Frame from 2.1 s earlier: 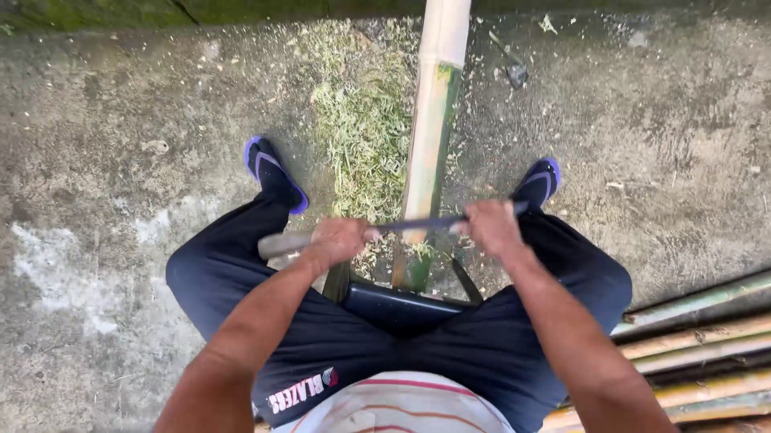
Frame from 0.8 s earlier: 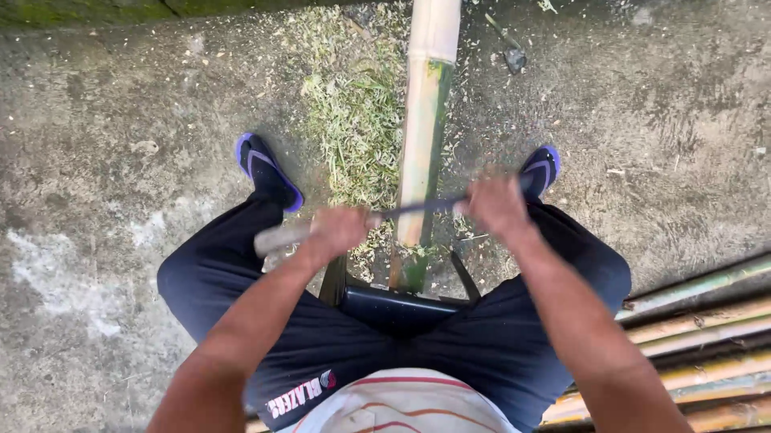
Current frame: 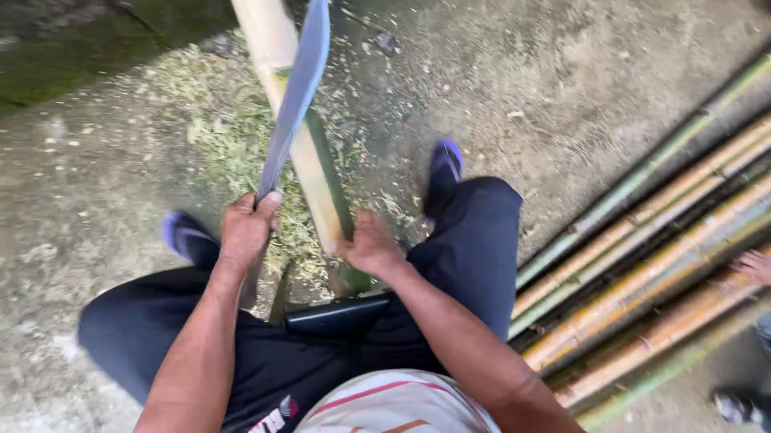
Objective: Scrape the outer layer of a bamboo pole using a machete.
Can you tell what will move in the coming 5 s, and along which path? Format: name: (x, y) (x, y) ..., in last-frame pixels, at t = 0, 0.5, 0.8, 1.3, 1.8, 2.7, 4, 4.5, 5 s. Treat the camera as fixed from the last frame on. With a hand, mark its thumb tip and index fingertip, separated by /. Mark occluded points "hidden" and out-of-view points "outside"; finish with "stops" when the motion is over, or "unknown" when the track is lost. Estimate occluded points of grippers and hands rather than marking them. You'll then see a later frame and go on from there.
machete with wooden handle: (279, 150) (246, 140) (246, 141) (235, 137) (197, 221) (295, 165) (301, 141) (304, 112) (293, 88)
partly scraped thick bamboo pole: (289, 84) (316, 92) (305, 97) (315, 93) (301, 111) (285, 64) stops
left hand: (274, 195)/(273, 214) (280, 182)/(279, 188) (275, 181)/(272, 185) (268, 180)/(260, 187) (219, 219)/(219, 227) (274, 194)/(263, 168) (230, 128)/(226, 133) (241, 134)/(235, 130) (229, 105)/(228, 105)
right hand: (328, 240)/(359, 202) (324, 221)/(352, 185) (324, 220)/(354, 180) (334, 228)/(354, 188) (343, 228)/(363, 200) (365, 113)/(359, 123) (388, 92)/(380, 104) (386, 72)/(373, 81) (397, 48)/(390, 59)

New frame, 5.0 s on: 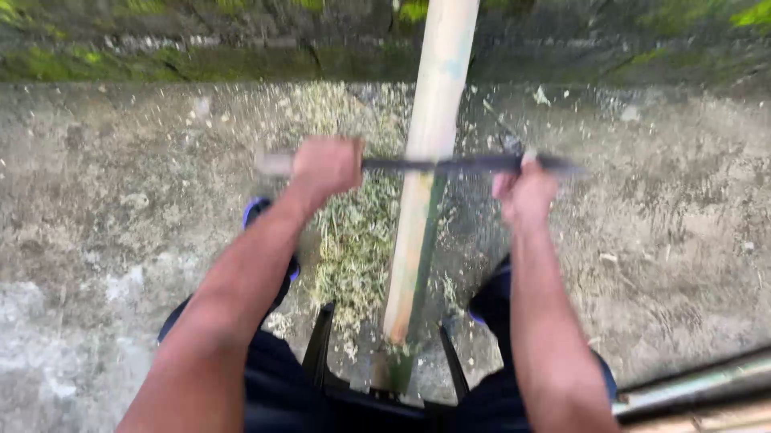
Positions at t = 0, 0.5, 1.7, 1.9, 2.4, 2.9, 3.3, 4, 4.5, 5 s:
machete with wooden handle: (416, 165) (424, 159) (420, 191) (424, 187) (422, 197) (427, 201) (424, 201) (431, 185) (432, 175) (426, 185)
left hand: (352, 164)/(350, 162) (354, 160)/(356, 159) (358, 188)/(356, 183) (357, 184)/(356, 181) (362, 189)/(361, 185) (354, 201)/(355, 200) (355, 191)/(356, 190) (354, 183)/(356, 178) (353, 162)/(362, 150) (355, 183)/(360, 185)
right hand: (534, 158)/(521, 166) (537, 151)/(525, 166) (541, 171)/(524, 177) (538, 173)/(520, 178) (543, 178)/(526, 185) (538, 183)/(525, 194) (542, 183)/(530, 193) (544, 171)/(526, 187) (550, 153)/(533, 168) (541, 180)/(525, 184)

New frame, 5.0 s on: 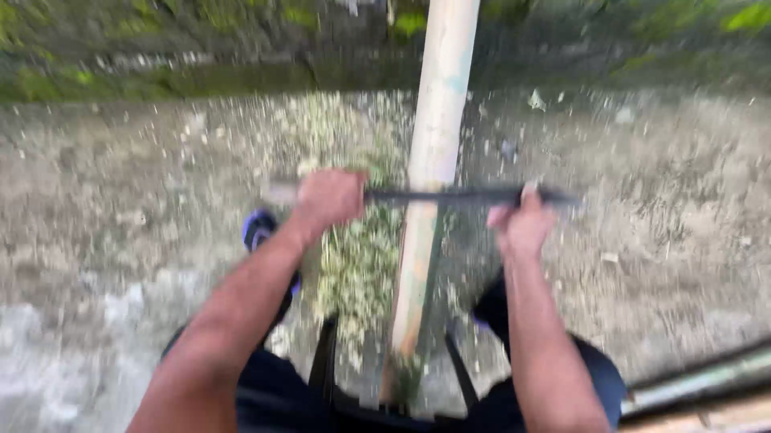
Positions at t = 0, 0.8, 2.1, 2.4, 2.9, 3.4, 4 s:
machete with wooden handle: (419, 196) (415, 197) (442, 178) (456, 176) (373, 160) (310, 299) (312, 308)
partly scraped thick bamboo pole: (431, 180) (431, 180) (431, 180) (431, 180) (431, 180) (445, 154) (441, 173)
left hand: (350, 197)/(354, 199) (357, 199)/(358, 188) (357, 205)/(361, 191) (359, 196)/(361, 193) (359, 233)/(345, 225) (323, 313)/(341, 321) (334, 343)/(347, 345)
right hand: (529, 188)/(514, 192) (526, 199)/(514, 193) (546, 158)/(529, 166) (546, 155)/(532, 169) (419, 176)/(438, 140) (406, 334)/(422, 309) (402, 348)/(422, 311)

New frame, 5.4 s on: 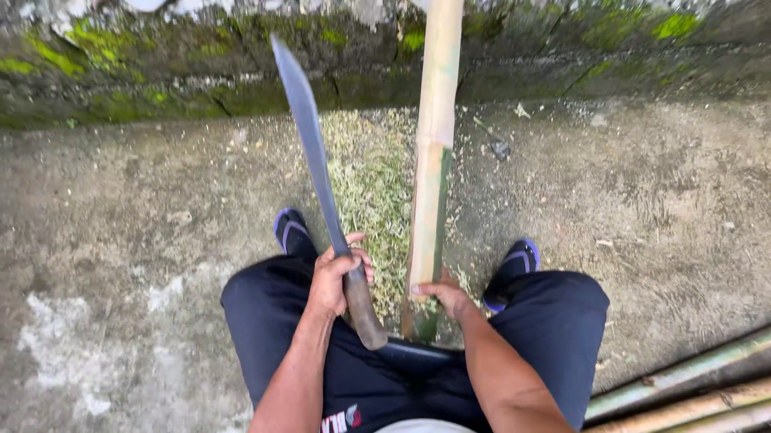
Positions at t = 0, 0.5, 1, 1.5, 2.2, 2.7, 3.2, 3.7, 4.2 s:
machete with wooden handle: (328, 204) (348, 225) (359, 226) (365, 232) (382, 219) (388, 221) (394, 209) (390, 200) (386, 208)
partly scraped thick bamboo pole: (435, 144) (423, 143) (425, 139) (424, 140) (429, 137) (428, 134) (424, 124) (425, 122) (433, 115)
left hand: (354, 254)/(361, 242) (372, 243)/(375, 237) (379, 251)/(385, 246) (388, 250)/(387, 246) (399, 228)/(394, 234) (414, 236)/(401, 234) (428, 238)/(387, 231) (421, 236)/(394, 224) (412, 236)/(400, 223)
right hand: (416, 290)/(425, 267) (397, 290)/(416, 267) (403, 289)/(431, 270) (403, 288)/(430, 264) (425, 228)/(434, 214) (435, 182)/(427, 174) (442, 118)/(416, 123) (430, 120)/(423, 117) (420, 105)/(442, 99)

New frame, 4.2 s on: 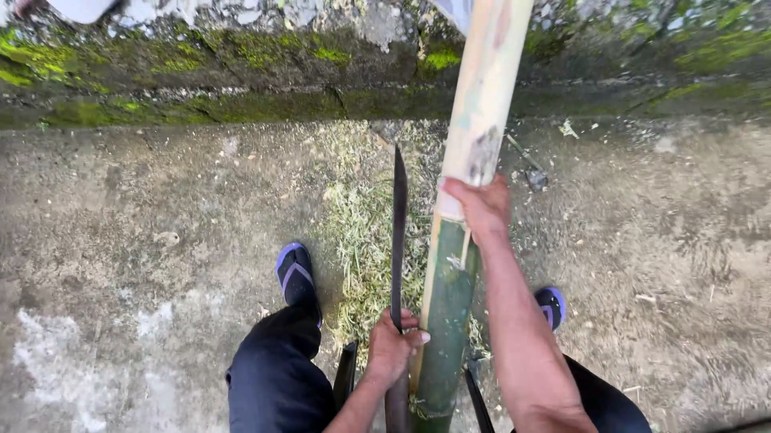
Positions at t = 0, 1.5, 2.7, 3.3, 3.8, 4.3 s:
machete with wooden handle: (396, 295) (406, 302) (439, 238) (433, 264) (437, 244) (333, 172)
partly scraped thick bamboo pole: (461, 210) (455, 263) (455, 263) (455, 263) (455, 263) (465, 237)
left hand: (425, 338)/(412, 314) (389, 339)/(397, 336) (431, 251)/(406, 250) (427, 273)/(405, 268) (416, 264)/(399, 277) (363, 220)/(357, 193)
right hand: (446, 184)/(473, 171) (486, 351)/(495, 332) (502, 245)/(527, 235) (494, 264)/(517, 247) (416, 345)/(456, 314) (420, 337)/(441, 314)

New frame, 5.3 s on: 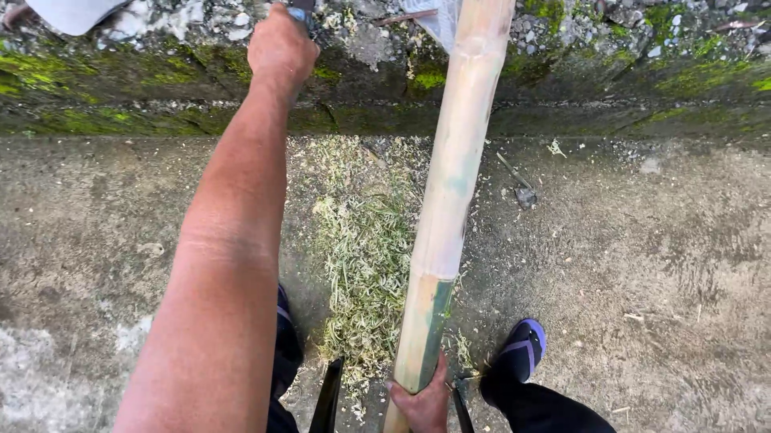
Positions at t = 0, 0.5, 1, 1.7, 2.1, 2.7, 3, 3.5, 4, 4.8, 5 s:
machete with wooden handle: (301, 10) (256, 165) stops
partly scraped thick bamboo pole: (436, 265) (451, 270) (449, 266) (462, 289) (442, 287) (435, 302) (443, 296) (445, 279) (454, 269) (442, 369) (451, 364)
black plastic chair: (328, 403) (328, 403) (328, 403) (328, 403) (328, 403) (328, 403) (328, 403) outside outside outside outside
left hand: (300, 44)/(283, 23) (456, 342)/(418, 287) (442, 326)/(421, 275) (441, 299)/(451, 271) (449, 337)/(417, 298) (443, 344)/(433, 293) outside/(379, 415) outside outside/(377, 404) outside/(369, 426) outside
right hand: (390, 378)/(436, 343) (403, 412)/(417, 359) (406, 389)/(422, 343) (402, 374)/(445, 341) (404, 388)/(431, 342) (392, 411)/(434, 375) (401, 394)/(439, 359) (404, 366)/(432, 331) (407, 362)/(433, 327) (409, 400)/(427, 360) (430, 394)/(455, 359)

